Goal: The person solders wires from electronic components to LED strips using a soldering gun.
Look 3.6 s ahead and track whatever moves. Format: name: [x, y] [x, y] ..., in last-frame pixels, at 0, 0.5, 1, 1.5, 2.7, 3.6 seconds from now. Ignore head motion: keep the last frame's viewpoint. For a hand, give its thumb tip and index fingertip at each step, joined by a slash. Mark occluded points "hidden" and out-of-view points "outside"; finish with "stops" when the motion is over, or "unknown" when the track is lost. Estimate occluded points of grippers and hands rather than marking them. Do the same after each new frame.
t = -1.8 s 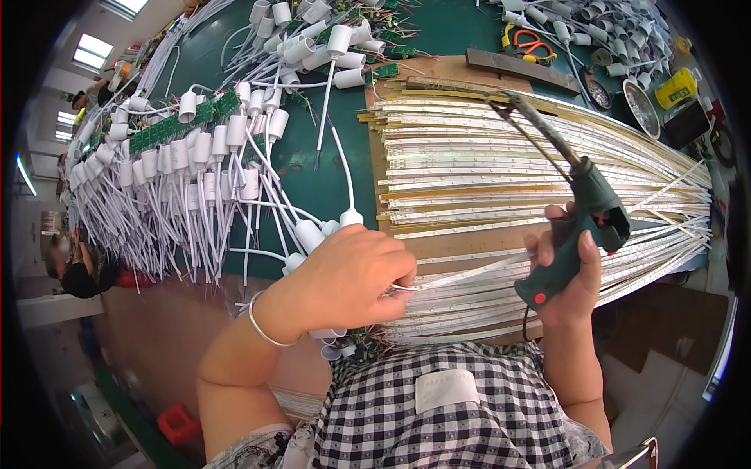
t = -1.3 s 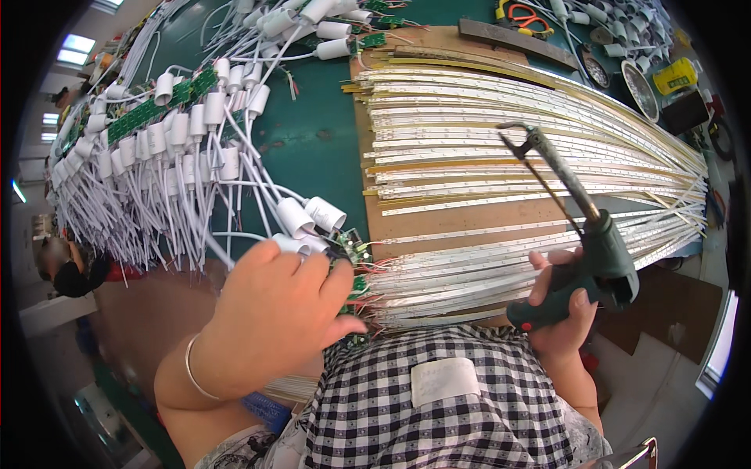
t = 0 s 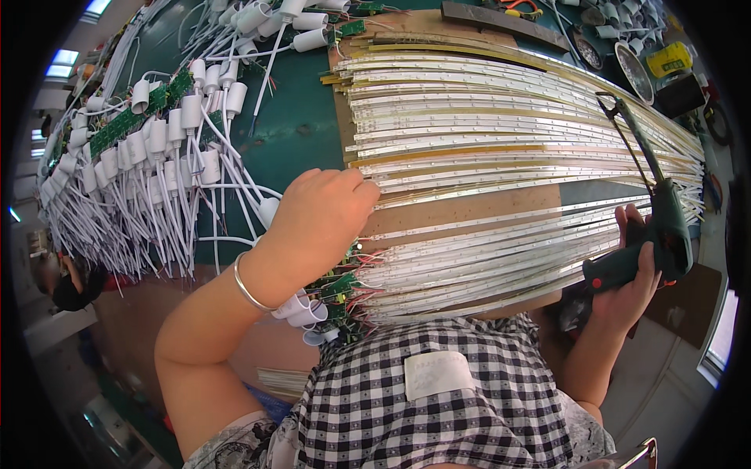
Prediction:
dark green soldering gun: [662, 223] [613, 209] [599, 207] [596, 208] [564, 181] [569, 192]
white end cap with cable and circuit board: hidden hidden hidden [296, 204] [309, 272] hidden
white end cap with cable and circuit board: [270, 212] [270, 212] [270, 212] [270, 212] [299, 310] hidden
long white LED strip: [460, 191] [471, 213] hidden hidden [461, 229] [461, 229]
left hand: [363, 212]/[363, 202] [372, 226]/[378, 222] [378, 216]/[372, 207] [379, 239]/[371, 234] [302, 285]/[292, 277] [338, 308]/[333, 288]
right hand: [650, 243]/[649, 213] [600, 241]/[595, 197] [584, 239]/[579, 191] [580, 240]/[575, 195] [556, 210]/[545, 176] [560, 229]/[551, 192]

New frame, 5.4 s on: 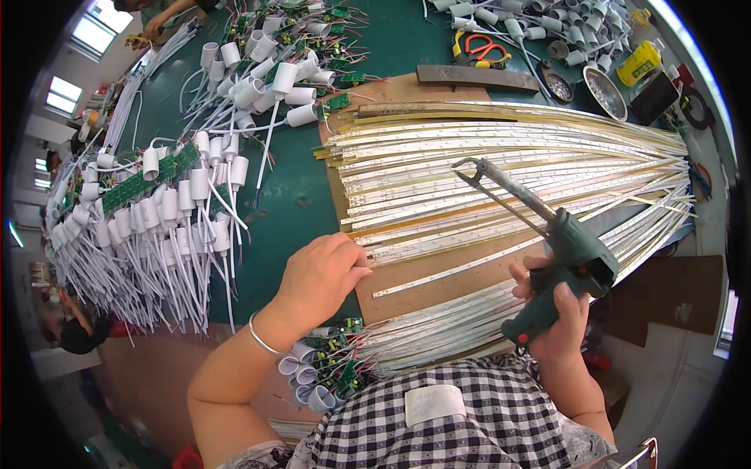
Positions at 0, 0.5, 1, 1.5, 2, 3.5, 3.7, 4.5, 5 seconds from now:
dark green soldering gun: [573, 249] [571, 247] [575, 246] [580, 248] [585, 252] [568, 248] [554, 249] [551, 260] [537, 306]
white end cap with cable and circuit board: [284, 77] [284, 77] [284, 77] [284, 77] [309, 69] [360, 155] stops
long white LED strip: [452, 244] [454, 263] [450, 268] stops
left hand: [364, 269]/[357, 262] [366, 288]/[371, 280] [373, 292]/[378, 285] [263, 112]/[251, 58] [270, 109]/[280, 68] [357, 303]/[369, 294] [357, 311]/[365, 305] [367, 311]/[363, 304] [369, 308]/[366, 306]
right hand: [563, 287]/[547, 244] [560, 286]/[547, 244] [564, 285]/[552, 245] [569, 283]/[562, 245] [572, 285]/[567, 248] [558, 288]/[548, 249] [545, 290]/[533, 249] [537, 304]/[526, 261] [532, 340]/[519, 297]

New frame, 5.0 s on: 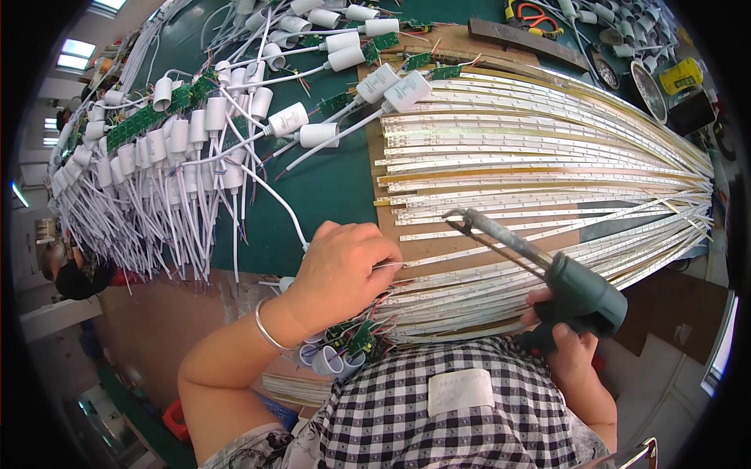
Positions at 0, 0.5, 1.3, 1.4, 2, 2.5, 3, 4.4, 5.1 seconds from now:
dark green soldering gun: [571, 291] [546, 314] [536, 316] [534, 315] [528, 315] [532, 319] [524, 320] [542, 323] [539, 326]
right hand: [563, 327]/[552, 278] [529, 353]/[523, 307] [516, 345]/[519, 312] [514, 346]/[518, 311] [511, 346]/[507, 322] [515, 345]/[513, 319] [511, 349]/[509, 324] [522, 352]/[522, 329] [523, 345]/[521, 320]

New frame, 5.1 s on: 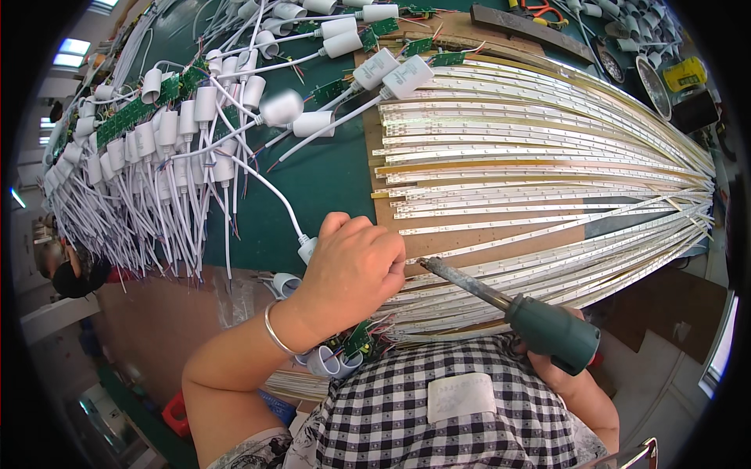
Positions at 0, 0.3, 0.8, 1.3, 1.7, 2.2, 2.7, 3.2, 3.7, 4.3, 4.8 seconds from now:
dark green soldering gun: [542, 325] [531, 323] [554, 306] [587, 264] [598, 282] [612, 283] [646, 239] [609, 203] stops
white end cap with cable and circuit board: [309, 249] [309, 251] [303, 249] [327, 254] [301, 251] [316, 263] stops
white end cap with cable and circuit board: [407, 77] [407, 77] [407, 77] [407, 77] [407, 77] [418, 64] hidden hidden hidden hidden hidden
left hand: [392, 265]/[389, 265] [392, 268]/[389, 268] [393, 263]/[388, 263] [412, 266]/[408, 259] [395, 275]/[391, 267] [472, 58]/[457, 49] [515, 144]/[502, 129] [519, 260]/[519, 247] [526, 260]/[522, 239] [528, 254]/[520, 237] [520, 258]/[514, 240]
right hand: [526, 344]/[524, 318] [515, 351]/[517, 322] [528, 338]/[525, 312] [569, 291]/[557, 265] [577, 316]/[572, 272] [592, 312]/[595, 269] [630, 273]/[599, 241] [529, 256]/[546, 243] [546, 239]/[546, 232] [549, 234]/[556, 225] [549, 240]/[557, 211]

